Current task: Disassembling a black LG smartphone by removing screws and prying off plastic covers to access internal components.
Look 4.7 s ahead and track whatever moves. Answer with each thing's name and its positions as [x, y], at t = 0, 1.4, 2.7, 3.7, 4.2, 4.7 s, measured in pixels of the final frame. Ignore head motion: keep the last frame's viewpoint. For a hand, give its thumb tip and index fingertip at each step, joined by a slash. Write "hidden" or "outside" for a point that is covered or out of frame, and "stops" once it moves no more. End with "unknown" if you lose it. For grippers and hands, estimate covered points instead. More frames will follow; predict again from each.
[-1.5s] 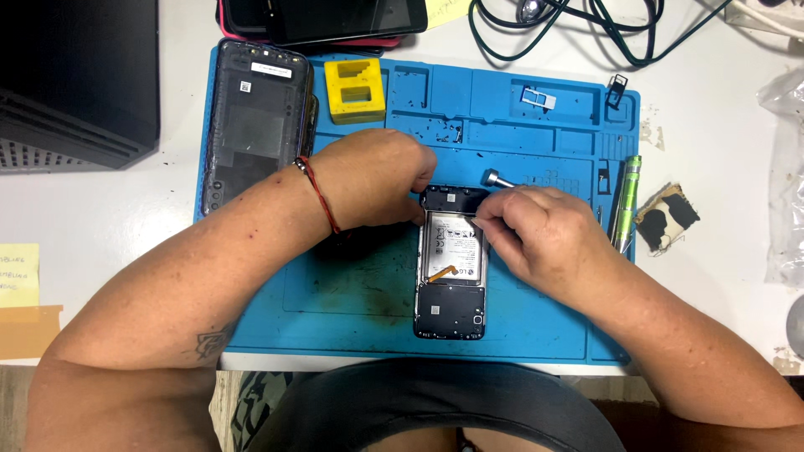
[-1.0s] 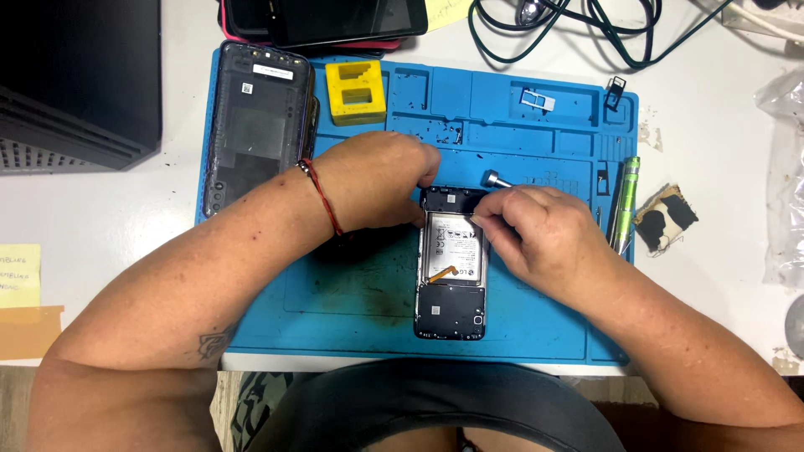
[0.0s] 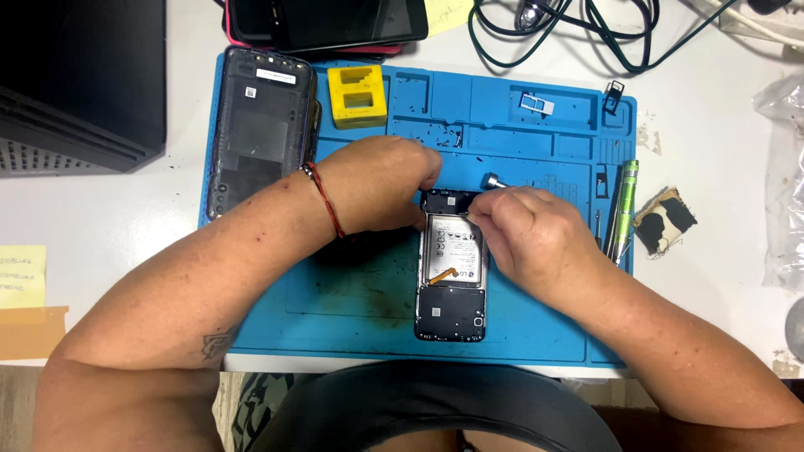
opened black LG smartphone: [454, 266] [454, 266] [460, 272] [487, 252] [462, 253] [465, 255]
small black plastic speaker cover: [454, 201] [454, 200] [382, 199] [382, 199] [382, 199] hidden
silver precision screwdriver: [505, 186] [505, 186] [517, 209] [556, 165] [549, 158] [559, 157]
left hand: [420, 220]/[424, 188] [424, 212]/[424, 188] [471, 278]/[492, 283] [477, 255]/[490, 201] [422, 259]/[424, 185] [468, 256]/[482, 180]
right hand: [478, 214]/[477, 212] [474, 222]/[480, 229] [512, 215]/[516, 197] [549, 162]/[550, 152] [545, 168]/[564, 147] [535, 168]/[539, 146]

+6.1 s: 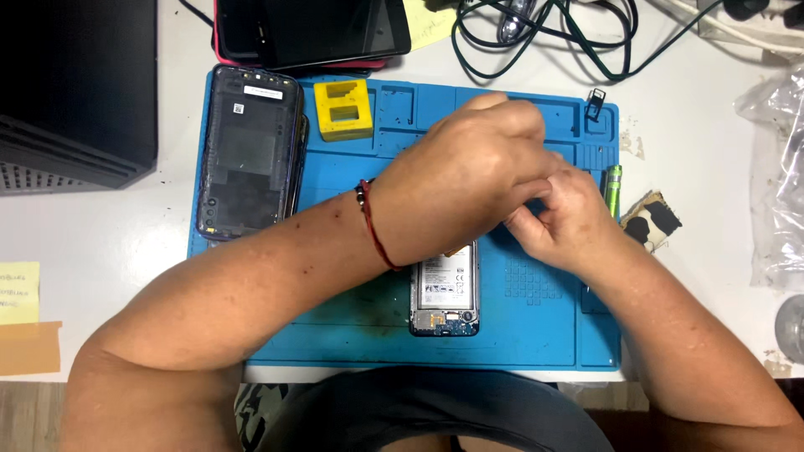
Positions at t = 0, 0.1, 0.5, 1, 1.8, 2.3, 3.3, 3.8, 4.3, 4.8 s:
silver precision screwdriver: hidden hidden [511, 138] [527, 150] [532, 160] [528, 168] [537, 179] [531, 178] [528, 178] [521, 172]
left hand: [529, 172]/[522, 201] [541, 178]/[532, 200] [525, 144]/[529, 125] [543, 174]/[544, 157] [541, 169]/[559, 142] [471, 197]/[474, 196] [468, 178]/[464, 182] [460, 194]/[463, 192] [490, 159]/[506, 154] [546, 189]/[561, 162]
right hand: [505, 199]/[522, 205] [516, 206]/[514, 199] [499, 168]/[562, 84] [486, 217]/[581, 63] [496, 183]/[540, 197] [504, 184]/[516, 154] [503, 192]/[516, 170] [499, 188]/[512, 167] [497, 188]/[510, 168] [506, 193]/[510, 171]

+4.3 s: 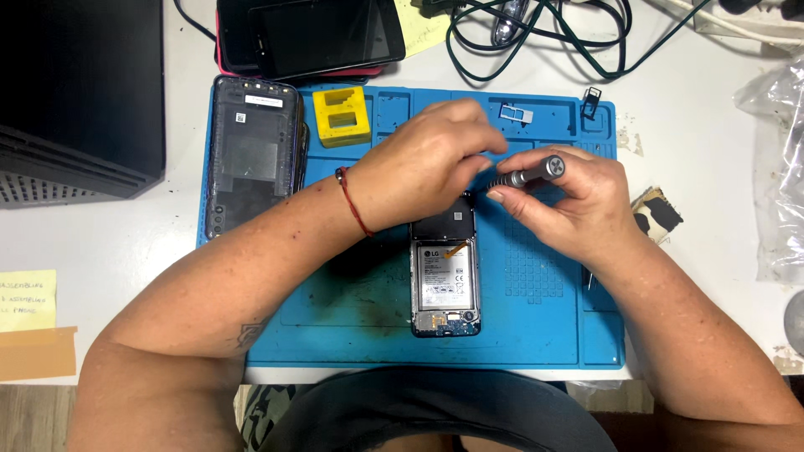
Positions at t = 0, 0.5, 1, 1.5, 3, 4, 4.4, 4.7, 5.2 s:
silver precision screwdriver: [521, 177] [513, 171] [518, 162] [518, 160] [519, 185] [516, 190] [519, 179] [516, 176] [513, 174]
left hand: [483, 159]/[498, 154] [536, 186]/[550, 160] [534, 174]/[531, 149] [530, 173]/[540, 141] [455, 157]/[456, 165] [534, 200]/[535, 193] [534, 190]/[541, 167] [533, 193]/[536, 163] [536, 194]/[533, 164]
right hand: [491, 188]/[503, 168] [501, 192]/[503, 171] [492, 202]/[568, 84] [499, 189]/[506, 137] [495, 192]/[503, 177] [500, 211]/[518, 207] [484, 198]/[546, 91] [486, 235]/[574, 77] [530, 173]/[610, 50]

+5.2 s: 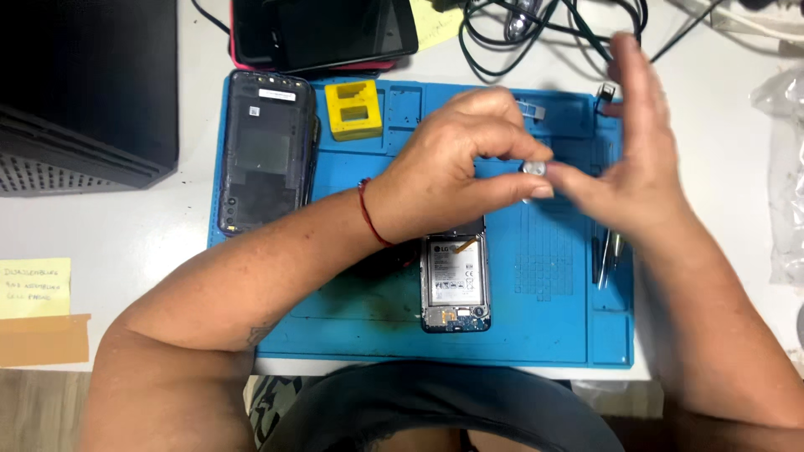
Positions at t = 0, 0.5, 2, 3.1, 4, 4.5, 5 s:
silver precision screwdriver: [528, 169] [527, 168] [524, 215] [519, 223] [534, 221] stops
left hand: [551, 190]/[548, 159] [553, 190]/[545, 156] [460, 164]/[459, 165] [474, 164]/[472, 168] [556, 242]/[572, 228] [554, 250]/[572, 226] [553, 242]/[556, 220]
right hand: [543, 169]/[630, 45] [511, 214]/[531, 129] [500, 225]/[507, 208] [494, 232]/[501, 219] [514, 245]/[508, 215] [490, 234]/[515, 204] [491, 266]/[509, 207]

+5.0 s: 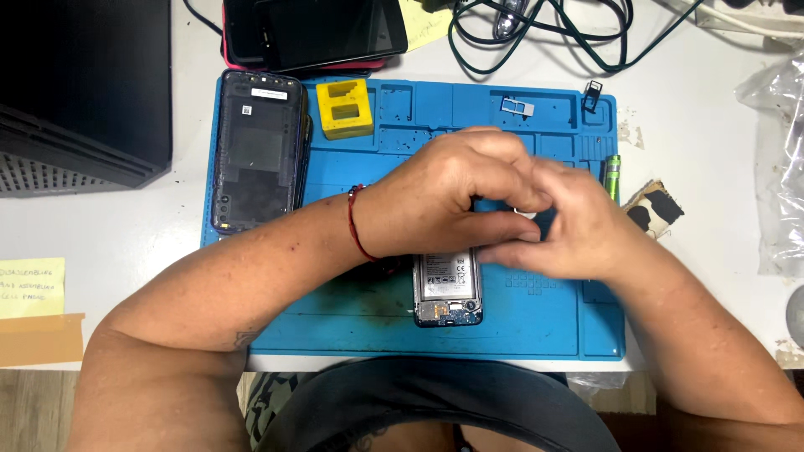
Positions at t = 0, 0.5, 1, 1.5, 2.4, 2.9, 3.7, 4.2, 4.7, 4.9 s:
silver precision screwdriver: [523, 212] [518, 200] [516, 198] [520, 194] [546, 186] [538, 192] [550, 162] [506, 164] [500, 163] [486, 157]
left hand: [539, 233]/[542, 211] [539, 219]/[542, 195] [540, 221]/[539, 198] [539, 205]/[541, 187] [470, 217]/[465, 232] [465, 221]/[476, 227] [436, 155]/[435, 159] [441, 150]/[439, 154] [453, 148]/[450, 155] [498, 122]/[489, 123]
right hand: [482, 260]/[498, 202] [492, 224]/[528, 102] [523, 206]/[539, 98] [502, 239]/[506, 182] [523, 208]/[529, 193] [516, 215]/[523, 198] [527, 178]/[533, 155] [486, 176]/[494, 153] [479, 174]/[488, 155] [466, 177]/[499, 178]

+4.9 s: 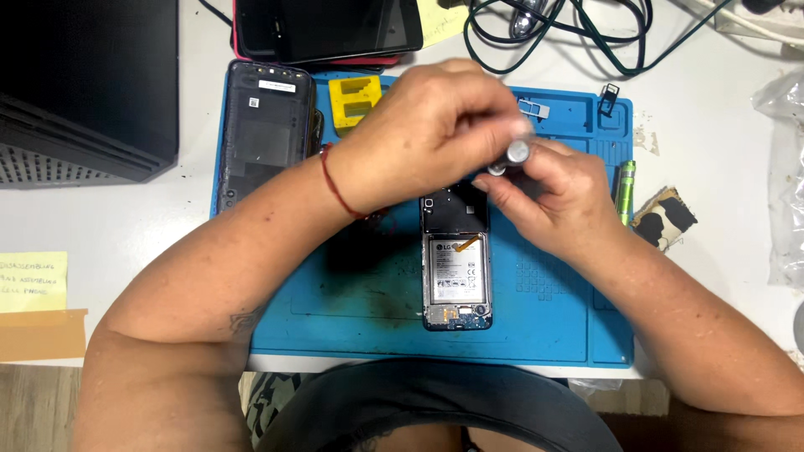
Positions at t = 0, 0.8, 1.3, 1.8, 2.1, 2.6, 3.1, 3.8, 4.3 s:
silver precision screwdriver: [505, 161] [503, 164] [504, 151] [509, 148] [507, 150] [505, 148] [514, 141] [498, 168] [493, 171]
left hand: [521, 126]/[511, 127] [524, 184]/[525, 167] [531, 170]/[522, 146] [538, 163]/[522, 143] [535, 167]/[516, 146] [536, 163]/[524, 144] [475, 164]/[483, 147] [454, 147]/[448, 153] [456, 147]/[447, 154]
right hand: [482, 180]/[516, 182] [495, 196]/[480, 173] [522, 151]/[555, 72] [494, 158]/[556, 43] [489, 175]/[530, 70] [494, 170]/[496, 154] [496, 155]/[504, 132] [480, 182]/[481, 163] [475, 184]/[476, 166]

